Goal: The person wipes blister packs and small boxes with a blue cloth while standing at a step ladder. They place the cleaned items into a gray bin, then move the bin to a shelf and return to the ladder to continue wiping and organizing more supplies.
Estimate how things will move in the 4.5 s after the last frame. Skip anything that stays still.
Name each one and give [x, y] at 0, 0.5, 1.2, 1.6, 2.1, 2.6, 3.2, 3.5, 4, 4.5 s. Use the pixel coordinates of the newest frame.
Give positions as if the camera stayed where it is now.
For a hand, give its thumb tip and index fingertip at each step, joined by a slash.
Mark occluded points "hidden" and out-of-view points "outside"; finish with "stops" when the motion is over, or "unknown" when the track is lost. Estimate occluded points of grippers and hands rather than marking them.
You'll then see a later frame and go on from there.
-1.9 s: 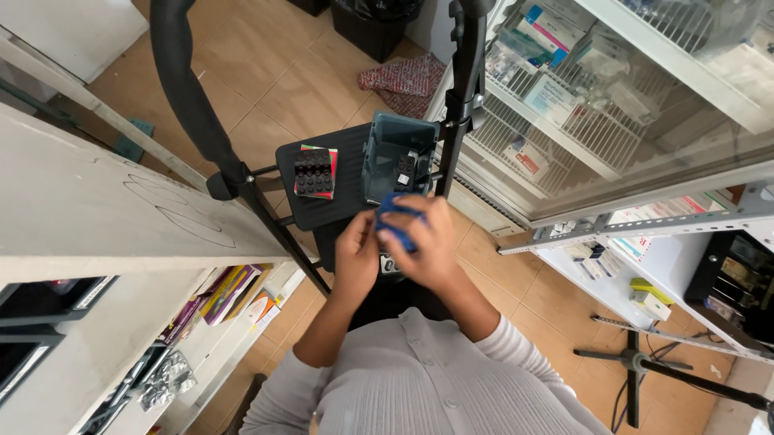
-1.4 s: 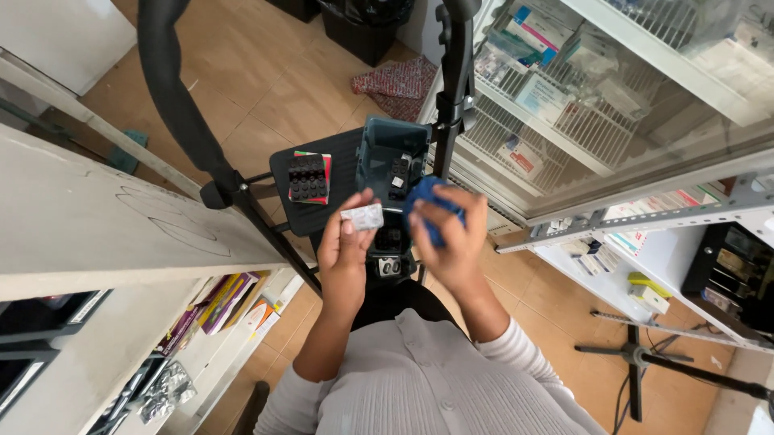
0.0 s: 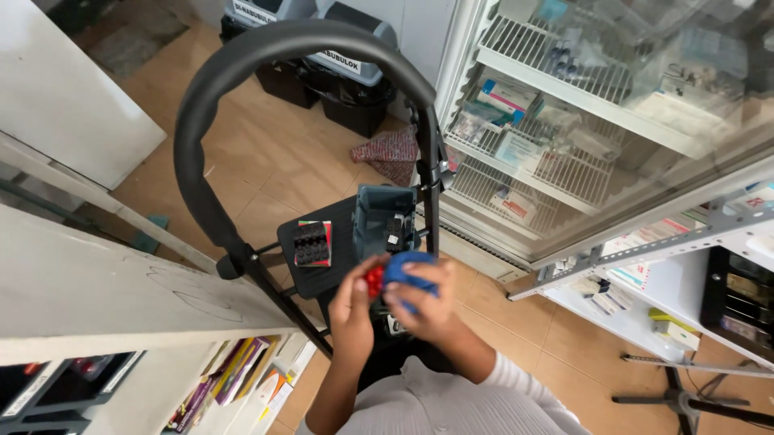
blue cloth: [410, 278] [378, 269] [410, 261] [413, 282] [416, 255] [411, 259] [439, 271] [435, 269] [407, 272] [379, 293]
small blister pack of red pills: [375, 280] hidden hidden [391, 277] [388, 274] [387, 271] [388, 224] [368, 242] stops
blister pack of black pills: [311, 243] [311, 243] [311, 243] [311, 243] [311, 243] [311, 243] [311, 243] [311, 243] [304, 240] [367, 265]
left hand: [359, 278]/[375, 259] [354, 268]/[370, 250] [376, 266]/[387, 252] [376, 257]/[384, 251] [380, 261]/[393, 249] [378, 268]/[391, 255] [391, 220]/[386, 197] [348, 230]/[336, 213] [322, 246]/[289, 228] [355, 290]/[363, 236]
right hand: [393, 289]/[400, 288] [368, 285]/[373, 275] [387, 275]/[393, 273] [418, 283]/[418, 272] [398, 262]/[401, 259] [392, 265]/[401, 265] [428, 273]/[433, 265] [424, 271]/[427, 264] [396, 277]/[397, 270] [372, 301]/[377, 291]

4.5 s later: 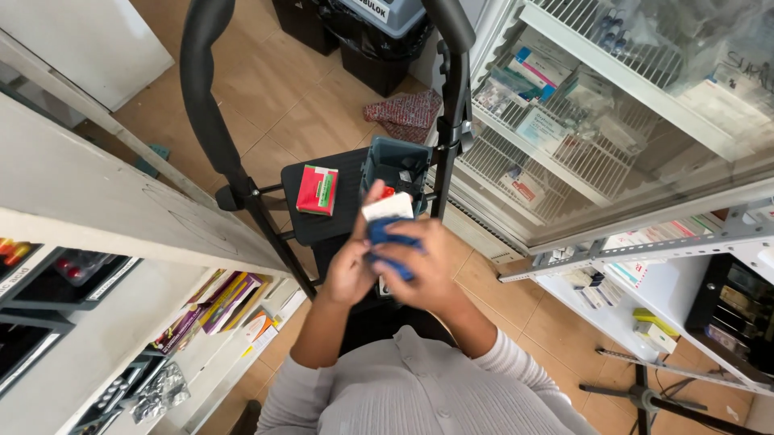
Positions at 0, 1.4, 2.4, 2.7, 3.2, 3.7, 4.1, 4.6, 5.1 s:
blue cloth: [391, 247] [410, 223] [392, 239] [398, 214] [406, 204] [407, 245] [437, 241] [420, 247] [401, 239]
blister pack of black pills: [387, 213] [385, 230] [377, 222] [373, 219] [391, 246] [362, 189] [402, 170] [388, 195] [388, 195]
left hand: [366, 240]/[379, 187] [350, 222]/[402, 200] [351, 217]/[404, 196] [363, 223]/[402, 210] [365, 223]/[408, 207] [321, 174]/[367, 153] [408, 167]/[406, 158] [366, 169]/[366, 153] [325, 194]/[295, 167]
right hand: [382, 254]/[389, 244] [390, 228]/[398, 217] [375, 244]/[379, 234] [379, 216]/[387, 204] [390, 210]/[393, 200] [394, 254]/[395, 243] [429, 242]/[433, 234] [411, 248]/[413, 238] [389, 245]/[393, 232]

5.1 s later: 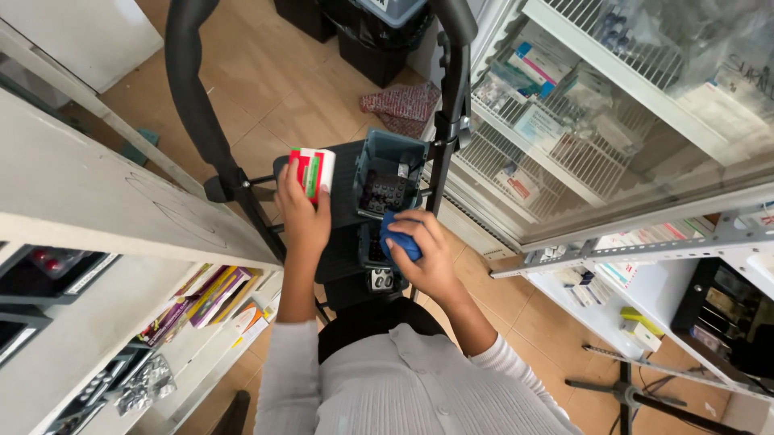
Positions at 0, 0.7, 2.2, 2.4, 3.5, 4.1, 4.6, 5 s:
blue cloth: [400, 237] [420, 214] [416, 234] [437, 215] [402, 229] [419, 237] [426, 243] [426, 235]
red, green and white medicine box: [311, 174] [380, 209] [368, 204] [388, 212] [380, 214] [386, 230] [358, 204] [384, 208]
left hand: [323, 187]/[292, 158] [380, 229]/[377, 189] [320, 196]/[369, 182] [369, 217]/[380, 193] [341, 207]/[389, 193] [372, 239]/[399, 202] [307, 193]/[379, 174] [343, 206]/[395, 189]
right hand: [388, 243]/[392, 230] [396, 219]/[402, 205] [403, 244]/[415, 216] [422, 221]/[435, 201] [379, 248]/[383, 229] [397, 246]/[408, 226] [406, 257]/[418, 244] [399, 236]/[407, 238]

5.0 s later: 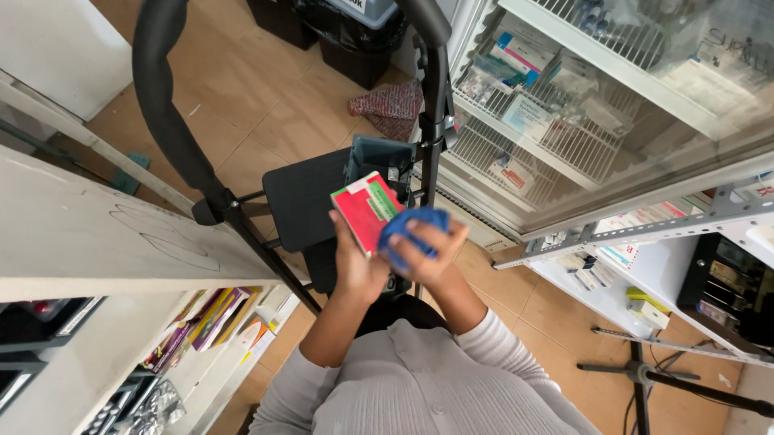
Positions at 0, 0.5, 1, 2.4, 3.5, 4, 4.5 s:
blue cloth: [412, 237] [447, 230] [451, 264] [449, 307] [441, 235] [443, 225] [436, 227]
red, green and white medicine box: [369, 213] [386, 184] [397, 165] [402, 168] hidden hidden hidden
gray plastic bin: hidden [399, 237] [399, 237] [413, 258] [402, 167] [395, 161] [388, 160]
silver-backed blister pack of maroon pills: hidden [388, 244] hidden [415, 252] [307, 195] [301, 196] [324, 192]
left hand: [328, 215]/[379, 193] [371, 166]/[380, 167] [399, 194]/[413, 167] [395, 260]/[403, 249] [313, 193]/[292, 176] [319, 210]/[314, 190] [350, 212]/[339, 193]
right hand: [386, 240]/[392, 242] [436, 233]/[445, 222] [444, 264]/[450, 257] [439, 281]/[446, 278] [435, 198]/[450, 205] [433, 187]/[452, 195] [423, 190]/[443, 200]

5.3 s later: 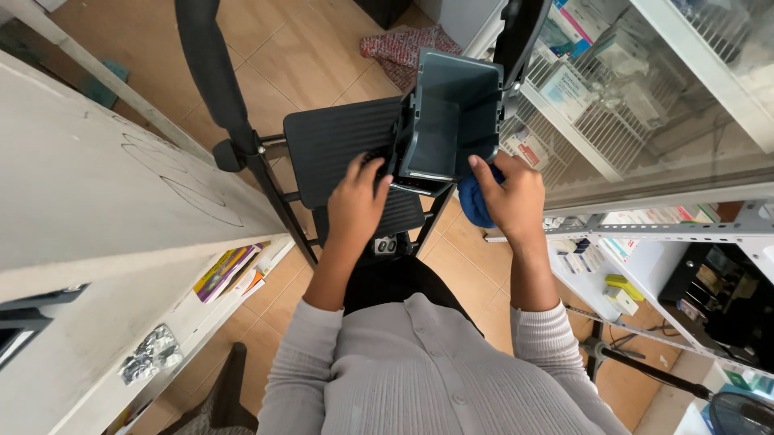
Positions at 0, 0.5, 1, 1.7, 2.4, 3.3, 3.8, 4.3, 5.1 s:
blue cloth: [478, 198] [475, 200] [496, 197] [460, 193] [491, 214] [443, 202] [479, 185] [429, 242] [485, 240]
silver-backed blister pack of maroon pills: [374, 166] [380, 157] [370, 164] [425, 210] [438, 215] [465, 179] [435, 216] [437, 205] [410, 255]
left hand: [389, 176]/[378, 160] [392, 169]/[382, 164] [367, 172]/[370, 150] [394, 214]/[435, 180] [420, 200]/[430, 188] [363, 197]/[445, 167] [367, 202]/[436, 172] [397, 210]/[420, 191] [412, 229]/[421, 222]
right hand: [472, 159]/[488, 171] [471, 163]/[487, 173] [492, 165]/[505, 167] [440, 192]/[453, 183] [501, 216]/[506, 203] [416, 215]/[434, 209] [449, 190]/[472, 181] [393, 261]/[400, 257] [477, 240]/[487, 236]

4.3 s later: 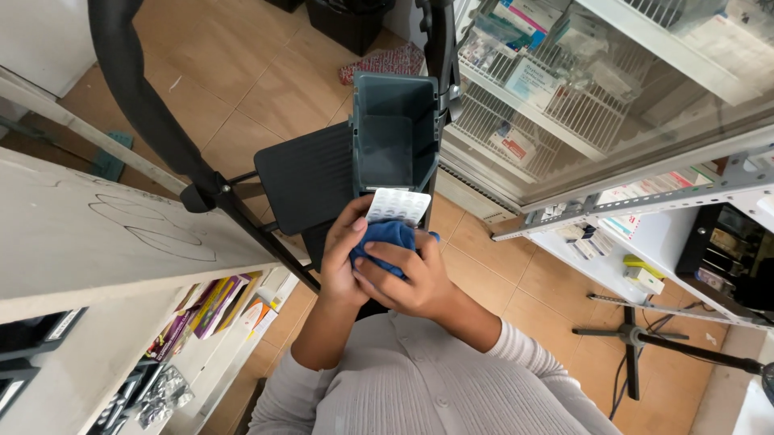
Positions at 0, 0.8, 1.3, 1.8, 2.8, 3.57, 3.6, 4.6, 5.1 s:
blue cloth: [389, 247] [438, 237] [436, 278] [437, 280] [438, 284] [436, 284] [437, 284] [405, 276] [422, 273]
silver-backed blister pack of maroon pills: [397, 211] [370, 261] [377, 286] [380, 289] [380, 292] [380, 292] [380, 292] [366, 265] [378, 164]
left hand: [357, 221]/[380, 200] [367, 237]/[378, 229] [391, 264]/[406, 258] [396, 267]/[409, 263] [399, 271]/[413, 267] [398, 270]/[411, 266] [397, 270]/[411, 266] [362, 263]/[362, 247] [370, 174]/[357, 160]
right hand: [359, 270]/[361, 264] [431, 238]/[438, 233] [417, 289]/[416, 274] [418, 294]/[420, 279] [420, 300]/[421, 285] [418, 298]/[422, 285] [418, 298]/[422, 284] [388, 268]/[392, 263] [417, 260]/[417, 258]

